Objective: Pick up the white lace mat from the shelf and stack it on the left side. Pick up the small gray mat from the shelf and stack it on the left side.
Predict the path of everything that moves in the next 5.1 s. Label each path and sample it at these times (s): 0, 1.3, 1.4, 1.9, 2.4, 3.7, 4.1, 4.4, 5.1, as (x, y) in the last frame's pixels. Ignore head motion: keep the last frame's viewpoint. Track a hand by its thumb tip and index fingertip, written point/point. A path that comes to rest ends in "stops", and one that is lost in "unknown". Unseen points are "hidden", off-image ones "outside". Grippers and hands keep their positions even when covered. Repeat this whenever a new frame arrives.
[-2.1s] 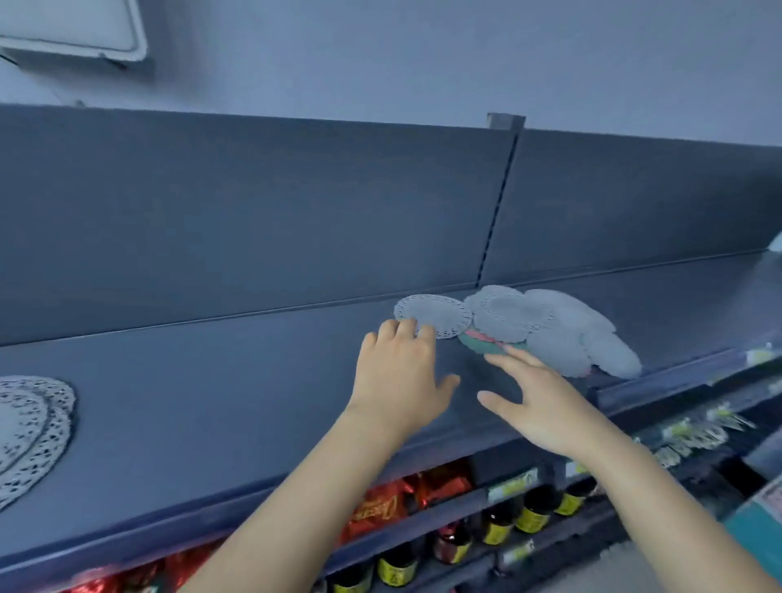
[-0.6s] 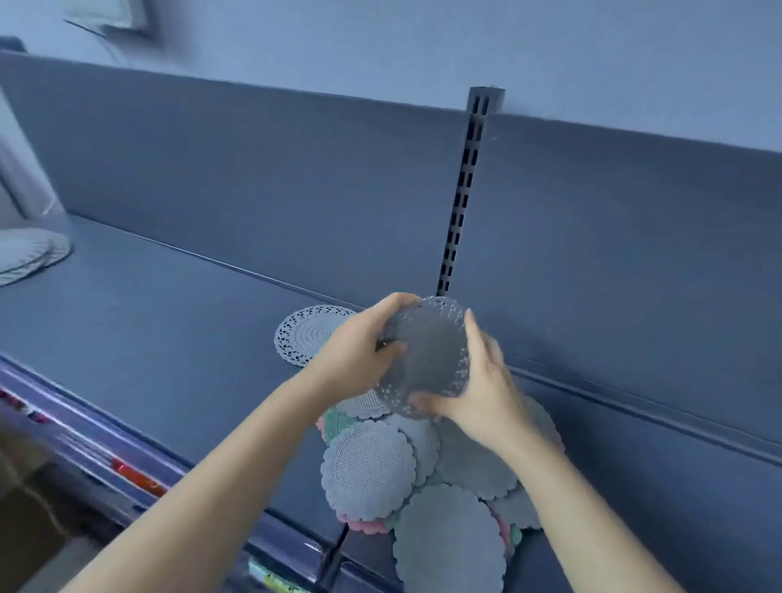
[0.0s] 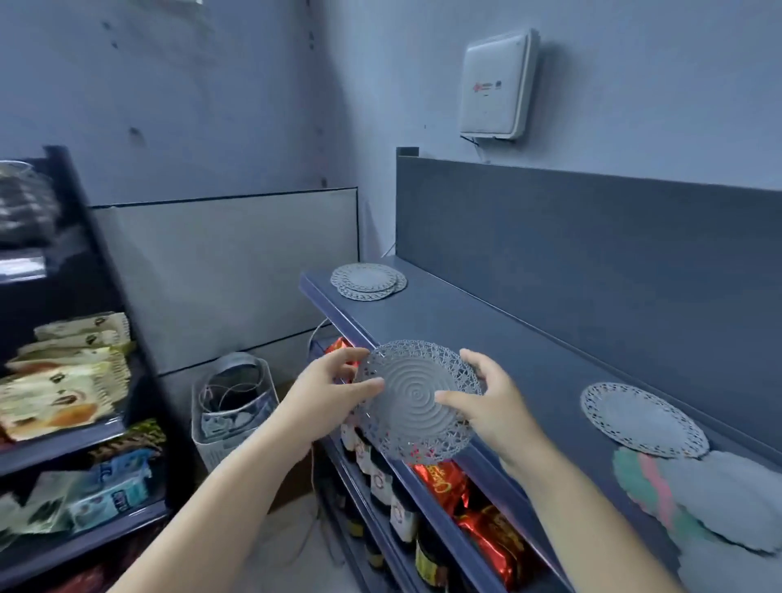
white lace mat: (415, 399) (366, 289) stops
white lace mat: (643, 419) (643, 419) (643, 419) (643, 419) (648, 431) (354, 277) stops
small gray scalloped mat: outside outside outside outside outside outside outside outside (755, 569)
left hand: (385, 377)/(377, 348) (363, 257)/(362, 250) (375, 259)/(377, 251) (503, 352)/(513, 343) (621, 415)/(604, 387) (383, 265)/(390, 256) (512, 377)/(541, 344) (700, 587)/(740, 536) outside/(781, 545)
right hand: (436, 396)/(455, 347) (389, 273)/(398, 271) (395, 277)/(405, 274) (526, 377)/(559, 379) (649, 434)/(708, 456) (394, 280)/(407, 276) (531, 403)/(571, 395) outside outside

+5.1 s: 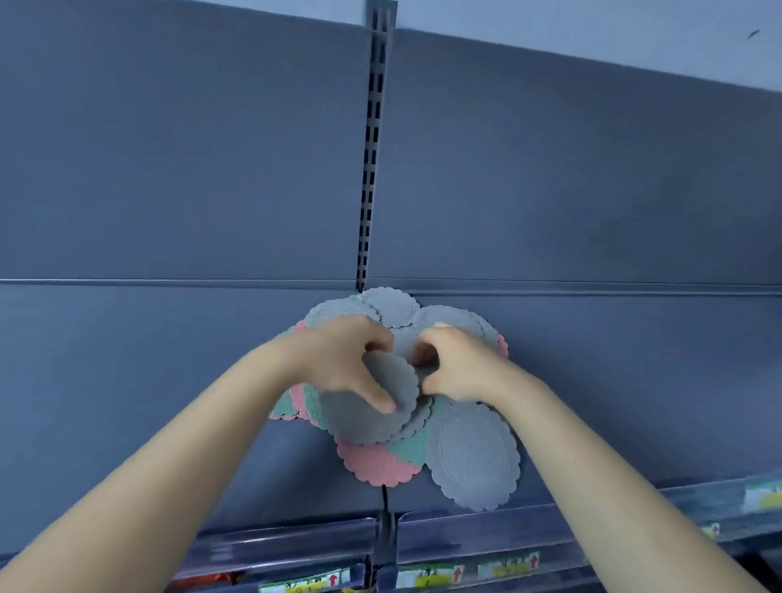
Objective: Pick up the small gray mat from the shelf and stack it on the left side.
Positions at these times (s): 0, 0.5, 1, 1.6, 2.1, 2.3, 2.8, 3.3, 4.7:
small gray scalloped mat: (367, 401) (317, 327) outside outside outside outside hidden hidden hidden
small gray scalloped mat: (415, 418) (395, 402) (216, 396) outside outside outside hidden hidden outside
small gray scalloped mat: (472, 452) (472, 452) (472, 452) (472, 452) (472, 452) (472, 452) (472, 452) (472, 452) (449, 439)
left hand: (394, 410)/(370, 371) (323, 299)/(312, 301) outside outside outside outside outside (237, 504)/(256, 418) (336, 379)/(343, 350)
right hand: (414, 382)/(412, 364) (386, 399)/(406, 363) (234, 352)/(250, 306) outside outside outside outside (295, 519)/(344, 455) (453, 427)/(471, 426)

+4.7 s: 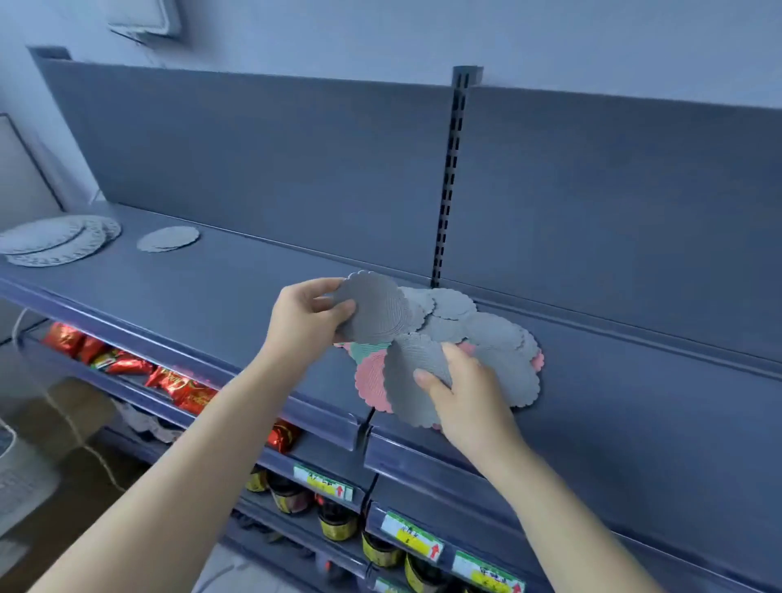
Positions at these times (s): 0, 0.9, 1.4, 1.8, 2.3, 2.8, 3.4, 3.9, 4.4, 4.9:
small gray scalloped mat: (370, 307) (95, 271) (168, 237) (160, 249) hidden hidden hidden hidden hidden hidden
small gray scalloped mat: (415, 379) (152, 285) (180, 225) (167, 229) hidden hidden hidden hidden hidden hidden
small gray scalloped mat: hidden hidden hidden hidden hidden (433, 312) (508, 321) (522, 329) (356, 300) (23, 374)
small gray scalloped mat: hidden hidden hidden hidden (502, 373) (502, 373) (490, 357) (556, 365) (450, 334) (176, 337)
left hand: (351, 307)/(359, 288) (67, 274)/(66, 256) (157, 230)/(151, 199) (161, 208)/(169, 197) (235, 245)/(258, 221) (394, 388)/(409, 356) (508, 336)/(480, 306) (521, 326)/(498, 323) (354, 280)/(330, 297) (12, 356)/(7, 356)
right hand: (417, 367)/(433, 374) (174, 287)/(181, 261) (195, 230)/(206, 210) (182, 227)/(197, 220) (246, 269)/(272, 244) (410, 425)/(441, 393) (464, 360)/(504, 366) (583, 351)/(603, 358) (461, 319)/(474, 317) (170, 309)/(176, 285)

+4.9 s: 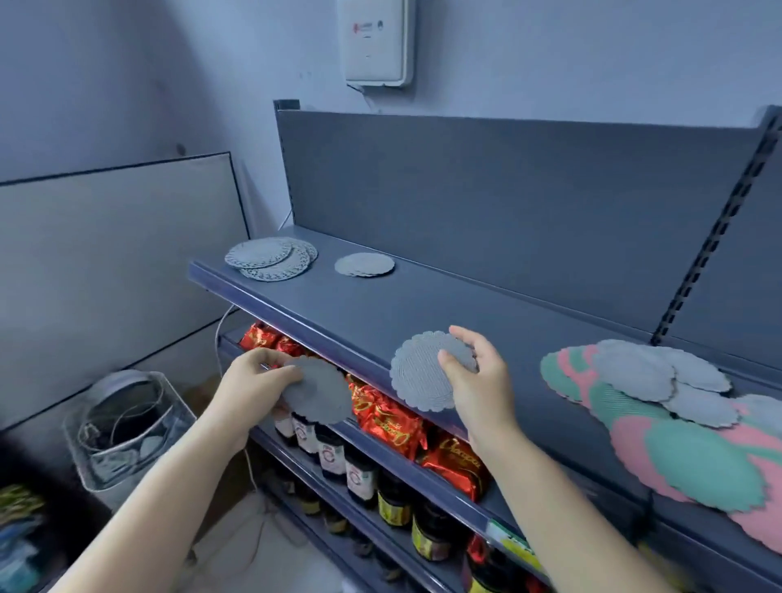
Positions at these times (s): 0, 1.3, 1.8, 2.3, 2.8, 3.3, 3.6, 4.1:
small gray scalloped mat: (431, 370) (392, 271) (392, 271) (392, 271) (392, 271) (392, 271) hidden hidden
small gray scalloped mat: (635, 375) (635, 375) (635, 375) (654, 374) (562, 299) (339, 295) (372, 259) (359, 261)
small gray scalloped mat: (701, 406) (701, 406) (701, 406) (683, 401) (647, 373) (409, 327) (415, 283) (387, 259)
left hand: (302, 369)/(297, 368) (381, 273)/(378, 256) (622, 369)/(603, 348) (637, 363)/(632, 369) (533, 283)/(553, 291) (328, 284)/(326, 277) (355, 252)/(355, 243) (355, 245)/(361, 240)
right hand: (443, 345)/(447, 321) (399, 276)/(409, 258) (677, 418)/(680, 394) (680, 408)/(707, 412) (687, 349)/(706, 377) (415, 315)/(422, 301) (425, 280)/(428, 259) (388, 247)/(405, 236)

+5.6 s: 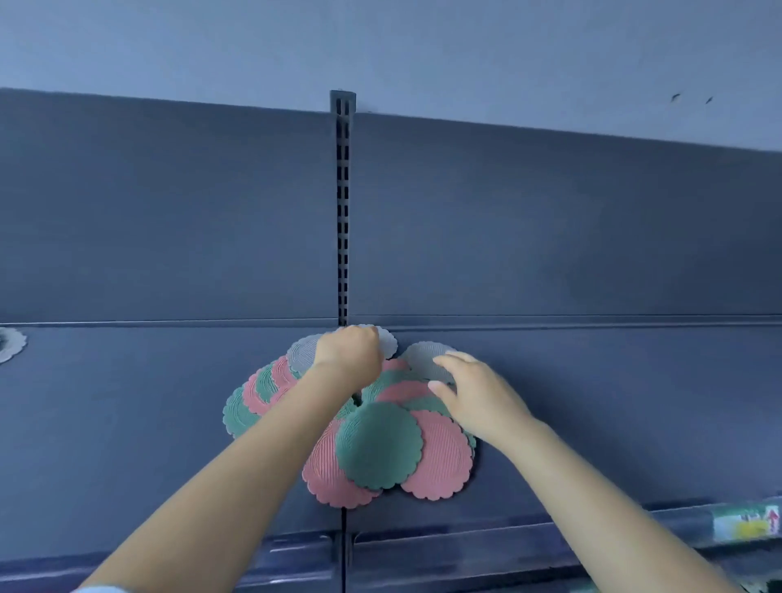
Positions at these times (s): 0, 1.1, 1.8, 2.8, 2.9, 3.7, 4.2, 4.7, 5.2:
small gray scalloped mat: (380, 341) (245, 434) outside hidden hidden hidden hidden hidden hidden
small gray scalloped mat: (426, 358) (326, 350) (84, 428) outside outside hidden hidden hidden hidden
small gray scalloped mat: (305, 355) (305, 355) (305, 355) (305, 355) (305, 355) (344, 352) (330, 311) (43, 336) outside
left hand: (366, 345)/(364, 339) (236, 450)/(220, 438) outside outside outside (344, 360)/(320, 358) (317, 300)/(306, 315) outside outside
right hand: (431, 379)/(434, 356) (379, 332)/(366, 311) (31, 436)/(14, 389) outside outside (359, 356)/(349, 346) (356, 319)/(346, 299) (59, 322)/(60, 304) outside

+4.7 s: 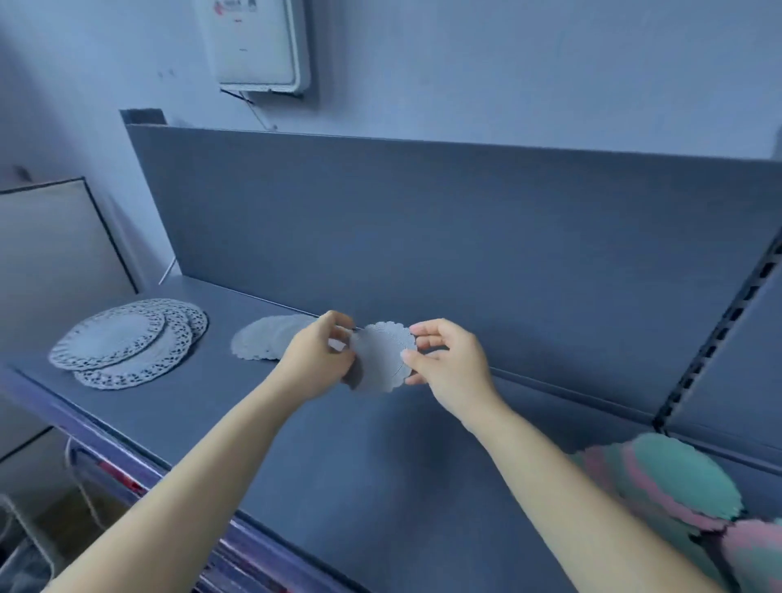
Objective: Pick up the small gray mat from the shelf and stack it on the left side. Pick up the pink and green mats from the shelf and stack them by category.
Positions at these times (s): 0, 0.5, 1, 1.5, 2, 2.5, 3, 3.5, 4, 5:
small gray scalloped mat: (381, 356) (306, 333) stops
green scalloped mat: hidden hidden hidden outside (779, 560) (612, 542) (577, 483) (313, 451) (233, 406) hidden
pink scalloped mat: outside outside outside outside outside outside outside (455, 465) (277, 394) (361, 436)
left hand: (348, 347)/(354, 324) (296, 326)/(291, 321) (553, 444)/(540, 412) outside outside (630, 581)/(602, 574) (562, 486)/(595, 505) (283, 459)/(300, 435) (204, 442)/(244, 421) (663, 543)/(676, 508)
right hand: (407, 354)/(409, 337) (304, 336)/(310, 325) (585, 492)/(581, 461) outside outside outside outside (481, 456)/(469, 415) (314, 414)/(295, 394) (722, 572)/(713, 526)

